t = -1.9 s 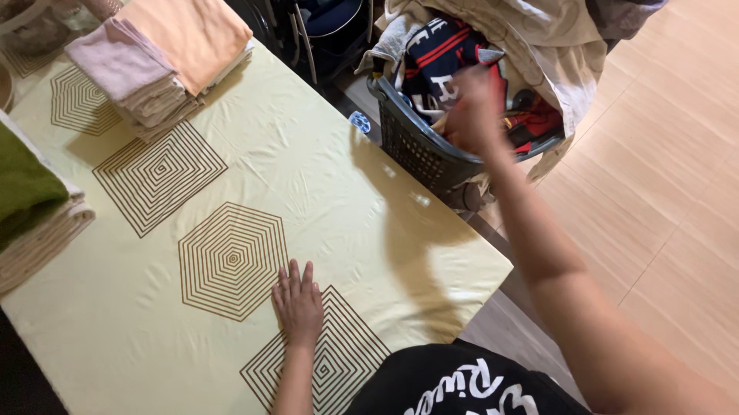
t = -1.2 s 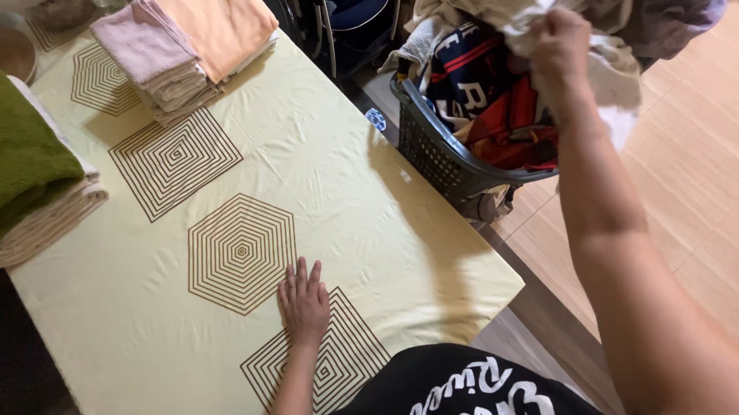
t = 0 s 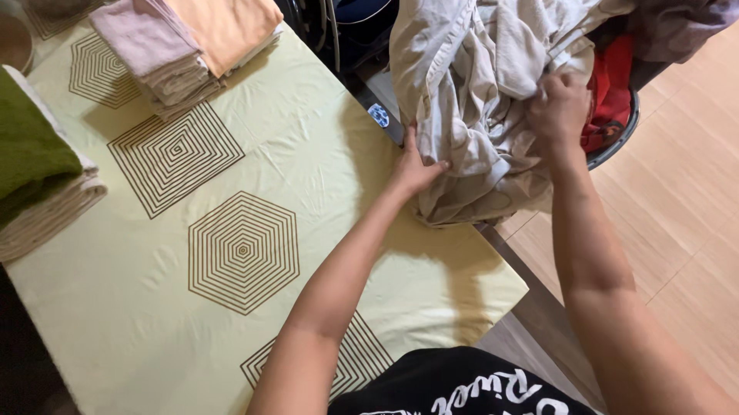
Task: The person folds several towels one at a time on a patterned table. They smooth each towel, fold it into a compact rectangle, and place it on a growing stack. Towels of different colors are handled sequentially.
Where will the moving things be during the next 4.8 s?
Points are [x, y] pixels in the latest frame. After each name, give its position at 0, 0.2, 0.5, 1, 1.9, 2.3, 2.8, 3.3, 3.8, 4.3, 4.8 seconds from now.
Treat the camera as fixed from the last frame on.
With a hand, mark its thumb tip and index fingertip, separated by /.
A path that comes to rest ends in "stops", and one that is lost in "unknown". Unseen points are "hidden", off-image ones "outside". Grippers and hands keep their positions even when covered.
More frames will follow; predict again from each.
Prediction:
small white towel with holes: [522, 58] [523, 75] [402, 258] [324, 320] [276, 304] [264, 301] [258, 290] [252, 284] [264, 293] [266, 298] [273, 303]
large beige patterned sheet: [479, 104] [465, 110] [473, 131] stops
left hand: [447, 165]/[406, 120] [432, 171]/[398, 120] [360, 236]/[358, 212] [279, 324]/[273, 315] [182, 373]/[175, 352] outside/[107, 398] [119, 331]/[104, 336] [240, 329]/[209, 319] [252, 335]/[216, 326] [284, 288]/[265, 274] [342, 199]/[353, 187]
right hand: [528, 98]/[545, 80] [537, 97]/[535, 90] [399, 239]/[392, 235] [297, 326]/[291, 310] [365, 208]/[357, 202] [398, 193]/[395, 190] [337, 176]/[331, 164] [326, 263]/[323, 228] [359, 277]/[363, 233] [368, 284]/[368, 246] [391, 271]/[398, 262]

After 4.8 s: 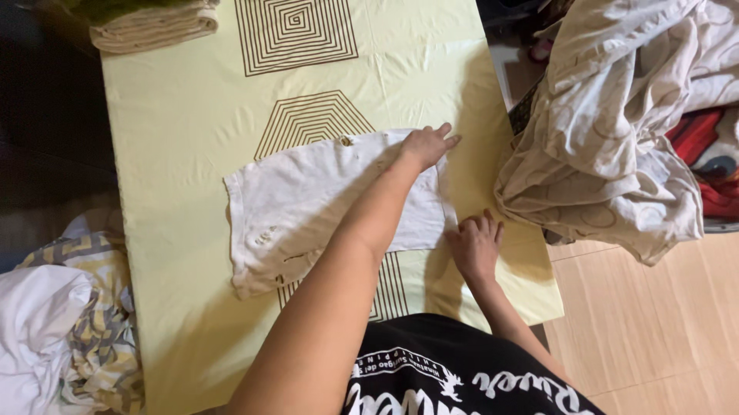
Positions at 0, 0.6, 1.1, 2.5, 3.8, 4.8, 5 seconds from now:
small white towel with holes: [329, 207] [325, 204] [323, 202] [321, 205] [333, 196] [340, 191] [339, 192]
left hand: [437, 144]/[453, 138] [361, 121]/[369, 120] [335, 143]/[337, 138] [261, 171]/[242, 160] [253, 157]/[260, 154] [314, 133]/[311, 131] [317, 136]/[314, 132]
right hand: [450, 232]/[462, 228] [398, 228]/[399, 227] [357, 244]/[357, 247] [376, 250]/[373, 229] [286, 260]/[290, 258] [340, 246]/[339, 255] [340, 246]/[340, 255]

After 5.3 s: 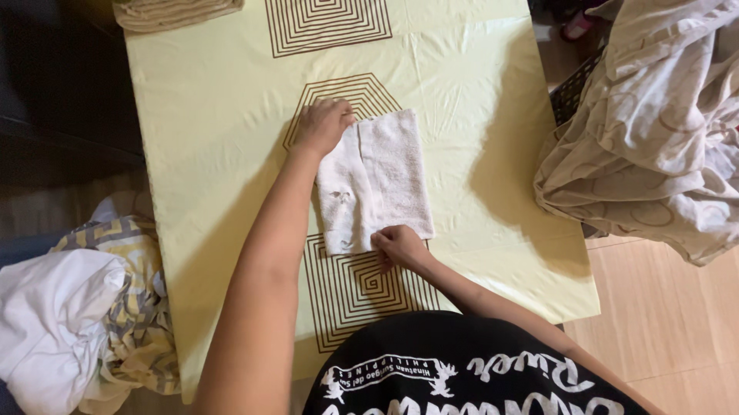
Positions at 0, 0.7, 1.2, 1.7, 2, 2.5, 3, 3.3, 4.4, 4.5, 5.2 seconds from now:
small white towel with holes: [375, 182] [375, 187] [362, 184] [362, 180] [366, 185] [364, 188] [365, 182] [367, 184] [379, 198] [379, 198] [368, 201]
left hand: [351, 116]/[345, 111] [339, 244]/[329, 224] [319, 249]/[312, 242] [361, 188]/[341, 161] [363, 150]/[339, 132] [351, 141]/[343, 118] [359, 186]/[336, 160] [366, 214]/[346, 188] [310, 187]/[298, 183] [309, 181]/[297, 176] [320, 221]/[315, 211]
right hand: [373, 235]/[374, 249] [318, 127]/[316, 113] [331, 112]/[332, 104] [389, 205]/[388, 173] [381, 175]/[377, 144] [370, 167]/[369, 135] [374, 163]/[369, 132] [361, 173]/[349, 147] [425, 130]/[426, 129] [434, 130]/[434, 128] [427, 184]/[422, 171]

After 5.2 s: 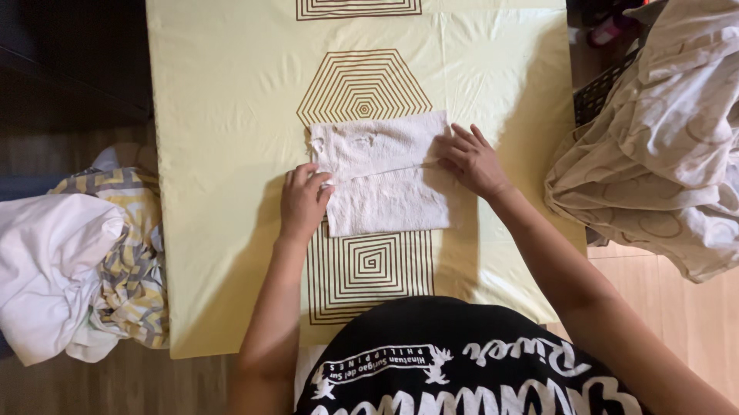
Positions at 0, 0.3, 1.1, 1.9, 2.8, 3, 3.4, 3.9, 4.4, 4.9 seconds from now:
small white towel with holes: [382, 174] [386, 174] [381, 169] [372, 165] [372, 170] [372, 172] [370, 171] [374, 165] [401, 152] [415, 161]
left hand: [332, 189]/[328, 177] [357, 235]/[352, 214] [323, 183]/[313, 165] [315, 166]/[302, 154] [386, 171]/[372, 143] [365, 170]/[343, 144] [337, 171]/[308, 149] [331, 178]/[312, 169] [424, 171]/[417, 144] [417, 171]/[414, 141]
right hand: [442, 164]/[439, 150] [449, 224]/[442, 198] [453, 154]/[454, 150] [400, 177]/[393, 153] [385, 172]/[382, 142] [385, 174]/[385, 142] [397, 173]/[404, 139] [374, 204]/[368, 175] [444, 146]/[424, 159] [432, 150]/[435, 157]

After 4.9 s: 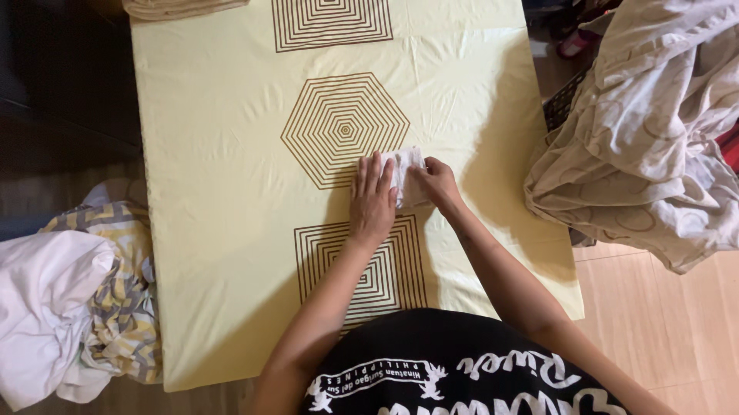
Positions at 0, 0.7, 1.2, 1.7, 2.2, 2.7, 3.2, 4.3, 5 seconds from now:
small white towel with holes: [395, 178] [392, 190] [402, 174] [399, 60] outside outside outside outside outside
large beige patterned sheet: [637, 138] [637, 138] [637, 138] [637, 138] [637, 138] [637, 138] [637, 138] [647, 139] [635, 121]
left hand: [397, 187]/[392, 159] [378, 178]/[366, 157] [387, 180]/[383, 161] [388, 72]/[377, 62] outside outside outside [412, 222]/[416, 193] [406, 222]/[409, 193]
right hand: [411, 166]/[415, 173] [406, 195]/[424, 186] [404, 191]/[421, 132] [411, 74]/[416, 55] outside outside unknown

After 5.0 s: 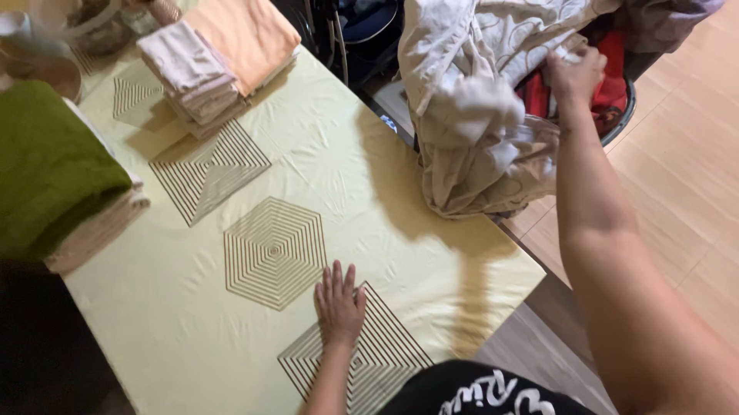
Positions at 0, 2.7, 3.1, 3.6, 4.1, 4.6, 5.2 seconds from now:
large beige patterned sheet: [485, 98] [605, 32] [504, 81] stops
larger white towel: hidden [289, 345] [318, 338] [282, 328] [293, 270] [281, 244] [293, 243]
left hand: [362, 290]/[349, 265] [264, 315]/[252, 297] [366, 301]/[362, 274] [161, 377]/[185, 389] [113, 381]/[95, 374] [155, 396]/[160, 404] outside/[247, 409]
right hand: [546, 60]/[572, 49] [542, 66]/[536, 54] [401, 291]/[359, 236] [379, 289]/[361, 270] [409, 174]/[403, 155] [406, 156]/[398, 129] [428, 209]/[424, 203]

